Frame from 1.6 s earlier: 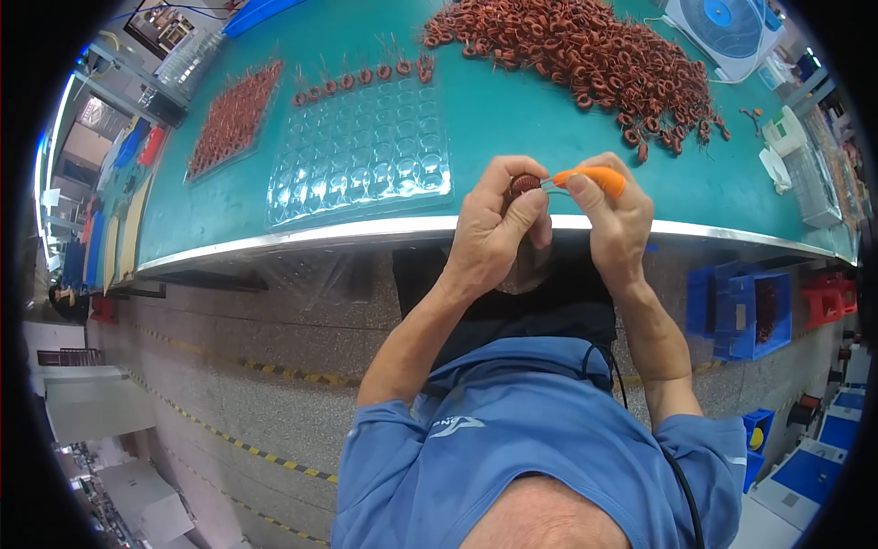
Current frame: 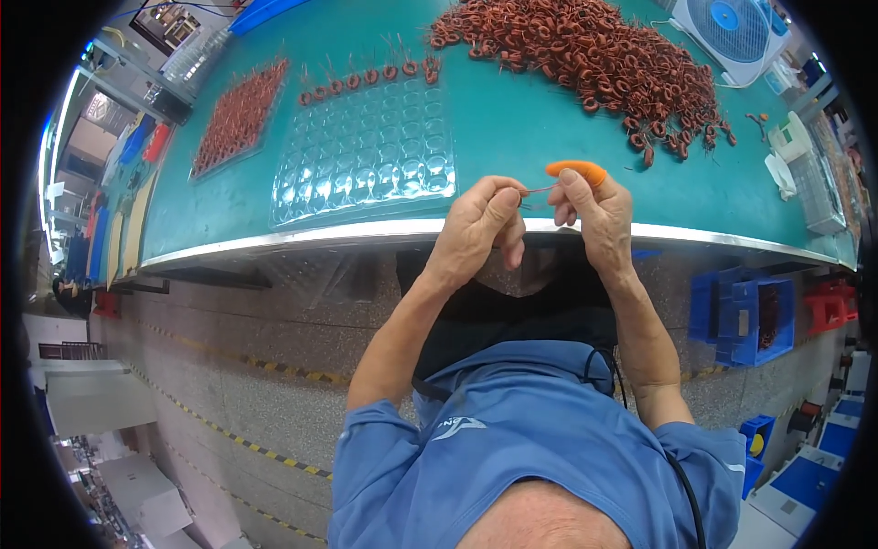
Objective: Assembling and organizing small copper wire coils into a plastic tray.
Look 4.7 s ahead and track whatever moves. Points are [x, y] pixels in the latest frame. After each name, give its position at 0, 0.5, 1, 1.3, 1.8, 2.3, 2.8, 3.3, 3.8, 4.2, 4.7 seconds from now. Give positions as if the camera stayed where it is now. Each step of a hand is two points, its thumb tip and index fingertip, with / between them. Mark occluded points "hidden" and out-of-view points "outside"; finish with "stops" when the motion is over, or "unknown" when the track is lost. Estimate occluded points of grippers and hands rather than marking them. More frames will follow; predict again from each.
copper wire coil: [509, 196] [511, 206] [535, 183] [535, 213] [543, 198] [522, 209] [509, 193] [420, 72] [407, 79] stops
left hand: [511, 190]/[526, 194] [525, 204]/[532, 202] [535, 191]/[528, 170] [538, 229]/[538, 202] [555, 203]/[559, 182] [525, 199]/[538, 194] [517, 185]/[519, 173] [450, 164]/[448, 152] stops
right hand: [569, 168]/[552, 177] [551, 198]/[549, 190] [558, 175]/[543, 194] [558, 193]/[546, 213] [577, 179]/[567, 190] [543, 188]/[540, 180] [525, 167]/[530, 148] [423, 50]/[431, 35] [416, 49]/[423, 32] [443, 57]/[447, 49] [463, 39]/[457, 23]

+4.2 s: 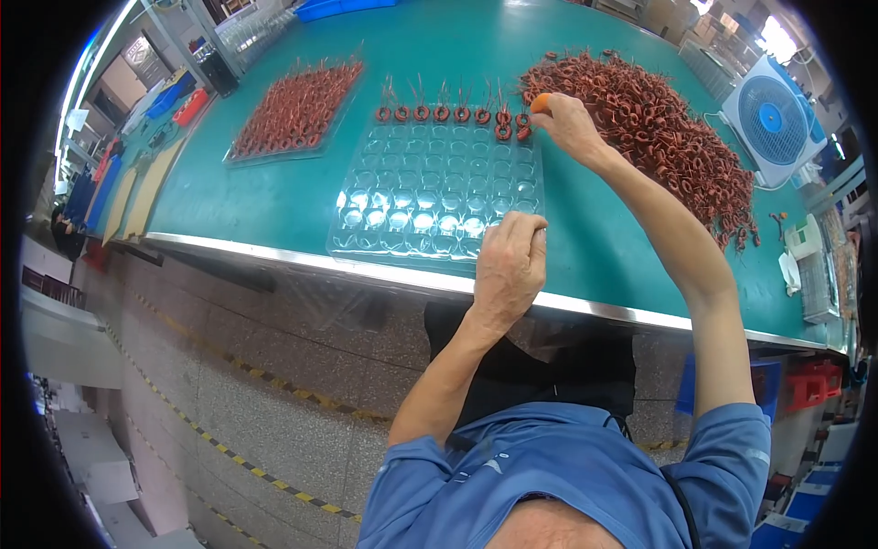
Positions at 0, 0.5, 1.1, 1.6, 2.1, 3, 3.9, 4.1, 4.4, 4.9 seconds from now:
copper wire coil: hidden hidden [694, 254] [663, 253] [617, 287] [625, 307] [596, 277] [588, 270] [598, 283] [572, 262]
left hand: [540, 232]/[542, 226] [538, 234]/[540, 228] [529, 230]/[528, 221] [639, 281]/[644, 241] [622, 293]/[627, 266] [627, 318]/[625, 300] [625, 282]/[632, 264] [597, 275]/[600, 258] [613, 293]/[611, 272] [592, 258]/[588, 255]
right hand: [533, 117]/[536, 109] [565, 110]/[562, 90] [687, 257]/[699, 248] [667, 250]/[674, 235] [652, 267]/[649, 251] [649, 286]/[633, 287] [655, 288]/[653, 276] [617, 287]/[625, 271] [653, 268]/[641, 257] [631, 252]/[617, 238]

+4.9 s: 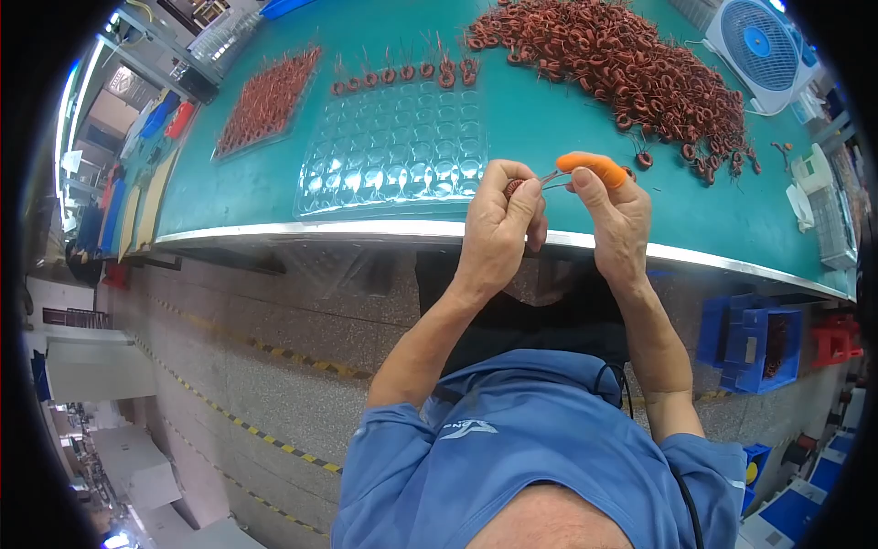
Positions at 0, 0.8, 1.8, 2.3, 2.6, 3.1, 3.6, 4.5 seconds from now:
copper wire coil: [517, 189] [540, 205] [561, 241] [543, 230] [534, 228] [532, 238] [524, 238] [534, 235]
left hand: [536, 182]/[536, 180] [553, 212]/[554, 202] [584, 252]/[584, 232] [554, 232]/[563, 228] [549, 230]/[557, 225] [543, 257]/[539, 212] [529, 267]/[526, 239] [542, 235]/[551, 203]
right hand: [582, 172]/[570, 161] [604, 183]/[583, 196] [605, 192]/[585, 206] [597, 195]/[575, 182] [617, 198]/[590, 212] [564, 218]/[558, 236] [541, 228]/[546, 242] [562, 212]/[551, 206]

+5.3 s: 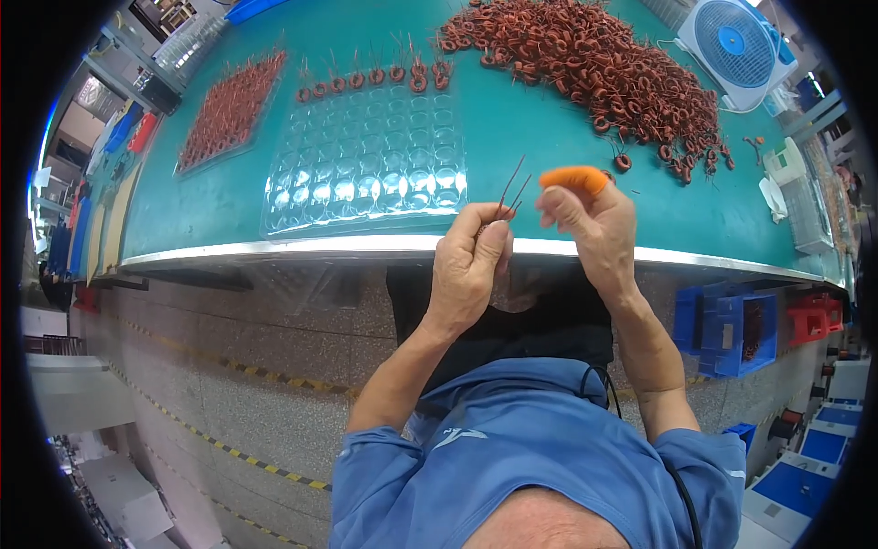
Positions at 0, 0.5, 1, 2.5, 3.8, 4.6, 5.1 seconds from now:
copper wire coil: [499, 218] [435, 188] [396, 81] stops
copper wire coil: [606, 176] [606, 176] hidden [569, 209] [579, 221] [577, 200] [594, 225]
left hand: [505, 223]/[514, 217] [450, 181]/[426, 148] [405, 175]/[376, 150] [566, 186]/[551, 177] [595, 232]/[587, 204] [580, 208]/[581, 180] [607, 235]/[610, 214]
right hand: [550, 191]/[546, 178] [450, 174]/[456, 148] [401, 66]/[406, 56] [576, 201]/[581, 166] [599, 195]/[577, 204] [590, 228]/[613, 217] [650, 203]/[636, 209]

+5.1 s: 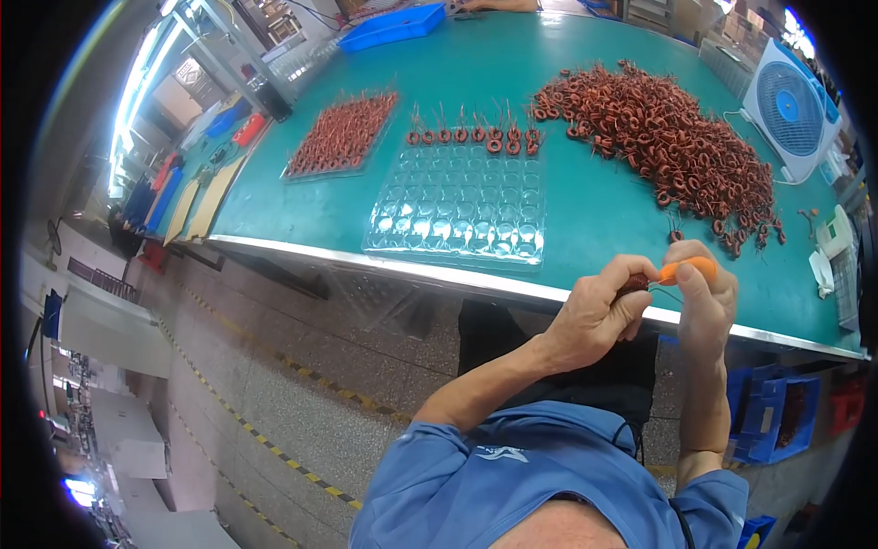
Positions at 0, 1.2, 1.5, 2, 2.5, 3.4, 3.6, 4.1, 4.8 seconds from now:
copper wire coil: [635, 284] [577, 265] [567, 273] [574, 296] [564, 284] [575, 279] [575, 275] [543, 249] [477, 147]
left hand: [644, 293]/[649, 276] [593, 272]/[593, 257] [578, 272]/[583, 272] [585, 297]/[590, 288] [574, 283]/[580, 280] [580, 279]/[588, 264] [581, 273]/[587, 261] [549, 248]/[553, 238] [504, 225]/[500, 209]
right hand: [681, 267]/[670, 272] [618, 258]/[602, 262] [610, 258]/[600, 264] [605, 282]/[603, 280] [608, 271]/[602, 275] [602, 265]/[595, 274] [600, 263]/[593, 267] [561, 234]/[562, 223] [487, 116]/[483, 107]

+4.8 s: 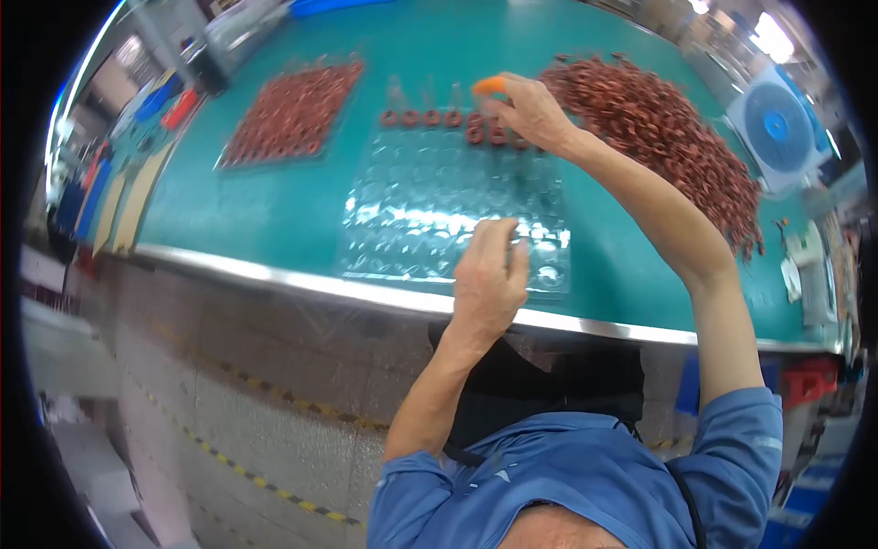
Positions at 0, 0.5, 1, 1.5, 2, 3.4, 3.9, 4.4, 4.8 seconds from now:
copper wire coil: hidden hidden [696, 142] [608, 270] [636, 293] [621, 303] [610, 321] [622, 344] [602, 324]
left hand: [518, 242]/[514, 223] [510, 241]/[508, 229] [531, 245]/[534, 234] [605, 243]/[616, 260] [647, 295]/[638, 287] [623, 312]/[625, 294] [628, 325]/[623, 316] [634, 341]/[632, 342] [615, 321]/[617, 325]
right hand: [488, 100]/[482, 88] [657, 142]/[654, 129] [703, 117]/[692, 113] [645, 256]/[649, 213] [654, 288]/[643, 277] [677, 297]/[653, 302] [660, 295]/[641, 291] [661, 321]/[655, 305] [667, 313]/[649, 309]

